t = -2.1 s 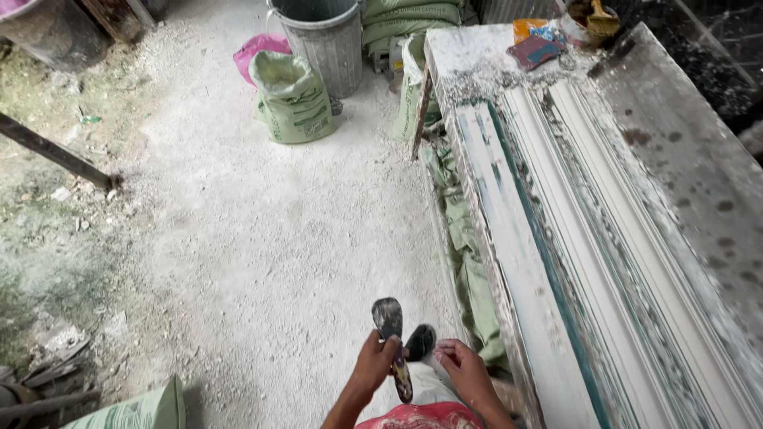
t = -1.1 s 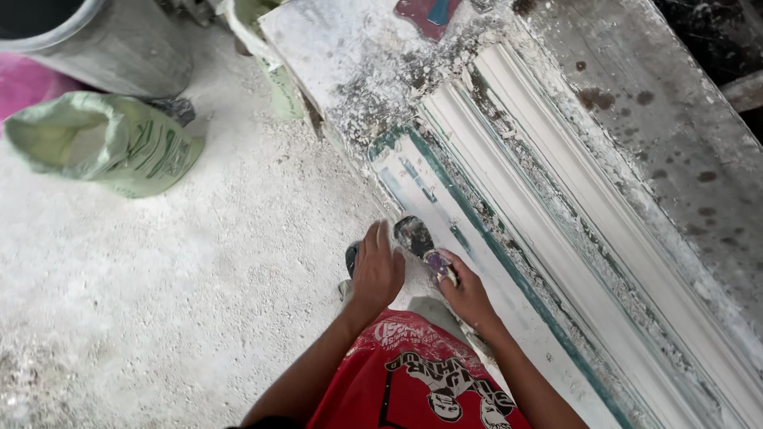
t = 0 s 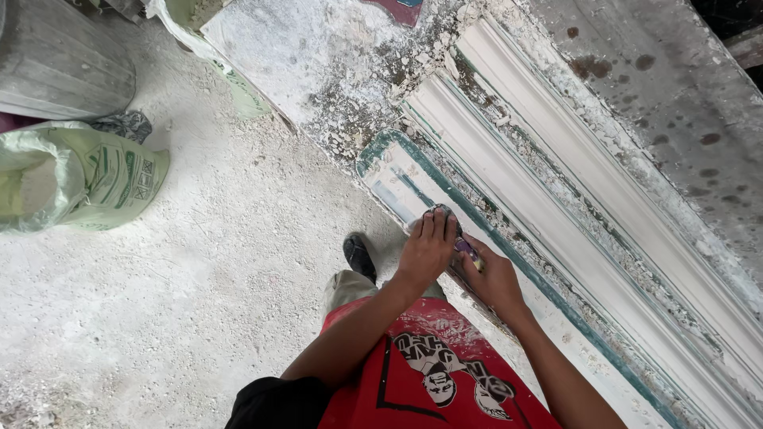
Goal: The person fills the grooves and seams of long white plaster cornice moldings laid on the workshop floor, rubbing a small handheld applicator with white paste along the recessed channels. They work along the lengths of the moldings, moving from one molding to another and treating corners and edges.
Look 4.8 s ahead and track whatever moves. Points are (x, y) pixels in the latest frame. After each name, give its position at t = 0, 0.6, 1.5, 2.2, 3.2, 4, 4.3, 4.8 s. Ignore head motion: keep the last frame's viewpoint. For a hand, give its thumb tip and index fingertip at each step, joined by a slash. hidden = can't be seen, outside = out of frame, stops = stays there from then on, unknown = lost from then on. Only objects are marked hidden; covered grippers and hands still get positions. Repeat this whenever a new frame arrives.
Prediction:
metal scraper with purple and yellow handle: (457, 237) (430, 206) (421, 197) (418, 192) (411, 192) (408, 190) (405, 188) (447, 239)
left hand: (450, 242)/(447, 211) (420, 214)/(420, 184) (415, 204)/(407, 170) (414, 202)/(406, 167) (407, 201)/(403, 166) (399, 197)/(396, 175) (395, 195)/(393, 176) (445, 258)/(437, 224)
right hand: (461, 253)/(465, 233) (433, 221)/(437, 202) (422, 206)/(424, 186) (421, 207)/(424, 187) (411, 205)/(418, 185) (407, 204)/(414, 184) (404, 202)/(412, 185) (447, 271)/(455, 252)

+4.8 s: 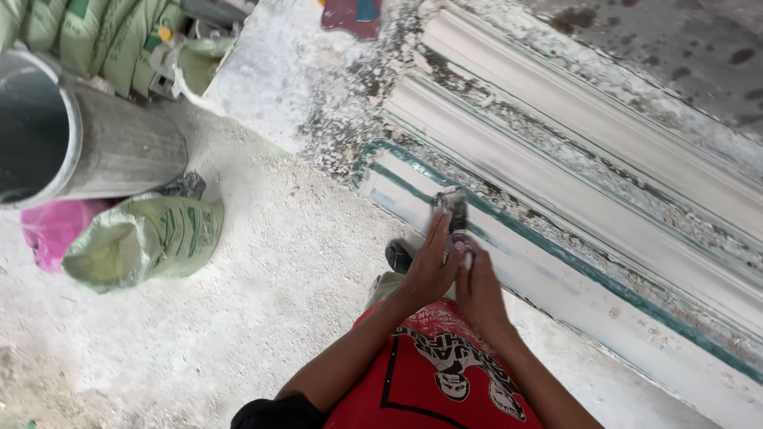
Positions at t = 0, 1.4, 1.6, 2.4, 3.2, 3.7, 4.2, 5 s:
metal scraper with purple and yellow handle: (457, 229) (387, 196) (412, 210) (435, 217) (408, 204) (446, 227) (467, 236) (493, 250)
left hand: (457, 248)/(444, 216) (368, 198)/(396, 217) (385, 214)/(409, 224) (411, 219)/(433, 236) (389, 205)/(409, 223) (431, 227)/(445, 246) (451, 234)/(462, 254) (480, 255)/(487, 267)
right hand: (462, 261)/(469, 241) (442, 346)/(446, 335) (427, 338)/(432, 328) (428, 320)/(435, 312) (416, 366)/(420, 359) (424, 370)/(428, 363) (421, 380)/(424, 374) (467, 369)/(476, 364)

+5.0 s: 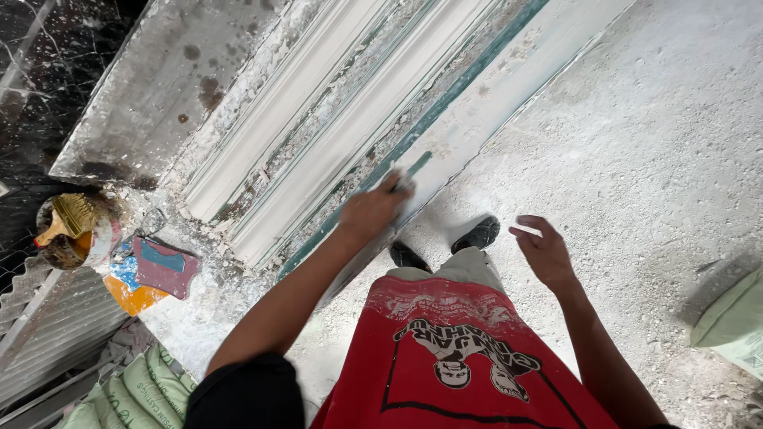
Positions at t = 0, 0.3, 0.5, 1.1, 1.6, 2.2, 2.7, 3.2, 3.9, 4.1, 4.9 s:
metal scraper with purple and yellow handle: (393, 189) (420, 164) (399, 181) (405, 175) (412, 176) (463, 123) (472, 111) (506, 80) (481, 108) (476, 113) (539, 42)
left hand: (394, 204)/(411, 196) (414, 180)/(434, 171) (395, 199)/(411, 192) (408, 189)/(425, 179) (415, 192)/(425, 183) (455, 144)/(477, 133) (461, 133)/(481, 125) (492, 103)/(519, 93) (473, 125)/(497, 117) (466, 130)/(491, 121) (531, 63)/(549, 55)
right hand: (519, 234)/(519, 221) (522, 231)/(522, 227) (532, 200)/(525, 198) (563, 199)/(564, 194) (562, 199)/(552, 194) (535, 186)/(530, 178) (540, 182)/(537, 175) (543, 182)/(540, 177) (568, 185)/(564, 181) (580, 200)/(575, 195) (608, 125)/(597, 123)

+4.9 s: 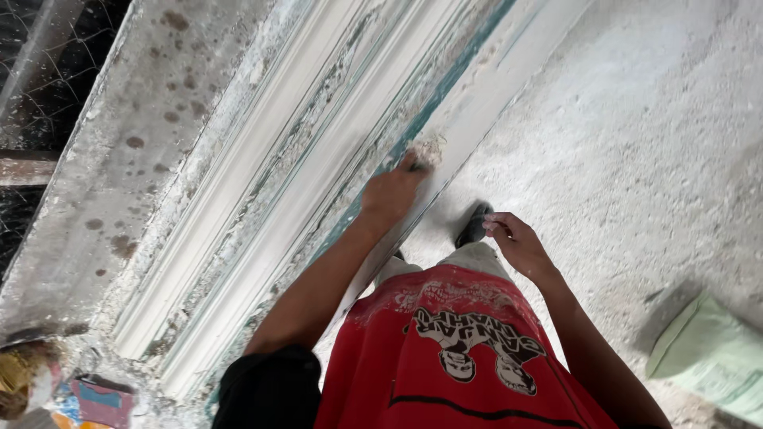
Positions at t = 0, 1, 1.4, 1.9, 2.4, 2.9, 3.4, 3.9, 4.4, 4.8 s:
metal scraper with purple and yellow handle: (416, 166) (363, 238) (380, 214) (413, 173) (421, 161) (431, 147) (459, 113) (457, 111) (473, 88) (448, 128)
left hand: (411, 185)/(429, 174) (359, 253)/(382, 241) (374, 234)/(399, 218) (410, 193)/(428, 182) (417, 181)/(436, 169) (426, 163)/(449, 153) (448, 128)/(475, 116) (452, 136)/(469, 123) (466, 116)/(487, 100) (440, 150)/(465, 133)
right hand: (494, 227)/(489, 220) (494, 193)/(489, 189) (496, 194)/(492, 188) (511, 205)/(506, 198) (517, 216)/(511, 209) (524, 214)/(519, 207) (528, 212)/(523, 205) (569, 144)/(559, 142) (586, 83)/(574, 83) (582, 102)/(571, 104)

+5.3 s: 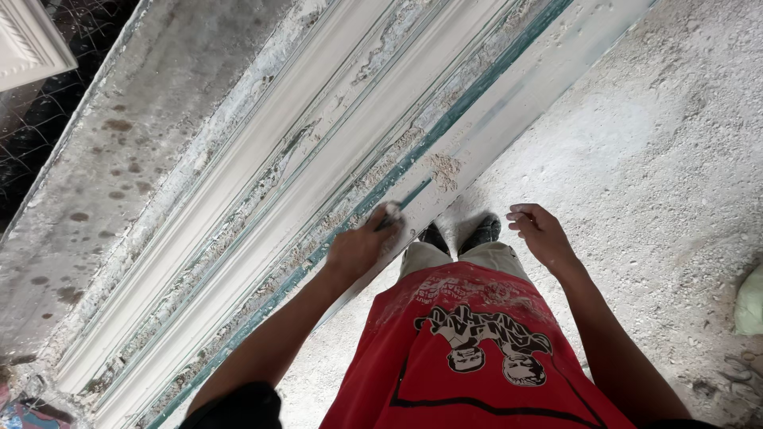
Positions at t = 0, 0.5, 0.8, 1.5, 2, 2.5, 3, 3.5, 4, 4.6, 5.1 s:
metal scraper with purple and yellow handle: (384, 222) (393, 212) (445, 164) (416, 193) (432, 178) (458, 151) (478, 119) (494, 111) (501, 99) (518, 83) (531, 75)
left hand: (377, 244)/(402, 225) (385, 233)/(410, 218) (441, 185)/(462, 173) (411, 211)/(432, 199) (426, 199)/(446, 187) (452, 167)/(474, 158) (470, 145)/(488, 136) (487, 135)/(504, 123) (498, 120)/(517, 114) (508, 109)/(531, 97) (519, 100)/(544, 88)
right hand: (516, 215)/(510, 208) (540, 222)/(535, 215) (513, 219)/(507, 210) (568, 232)/(563, 222) (546, 225)/(542, 215) (551, 203)/(546, 198) (596, 141)/(584, 137) (566, 99)/(554, 100) (563, 92)/(552, 102) (570, 89)/(559, 98) (616, 96)/(608, 109)

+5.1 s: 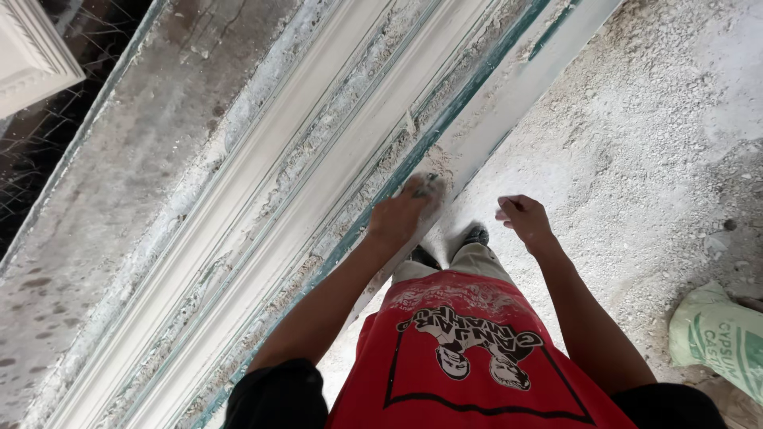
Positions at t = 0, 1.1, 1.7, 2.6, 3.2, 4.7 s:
metal scraper with purple and yellow handle: (420, 191) (439, 173) (436, 161) (430, 183) (480, 122) (495, 97)
left hand: (411, 214)/(433, 200) (431, 198)/(448, 182) (435, 181)/(451, 167) (428, 203)/(443, 190) (471, 147)/(489, 133) (486, 122)/(503, 111)
right hand: (499, 198)/(497, 205) (516, 176)/(507, 176) (532, 116)/(525, 118) (526, 114)/(521, 121) (541, 94)/(534, 102) (528, 104)/(523, 118)

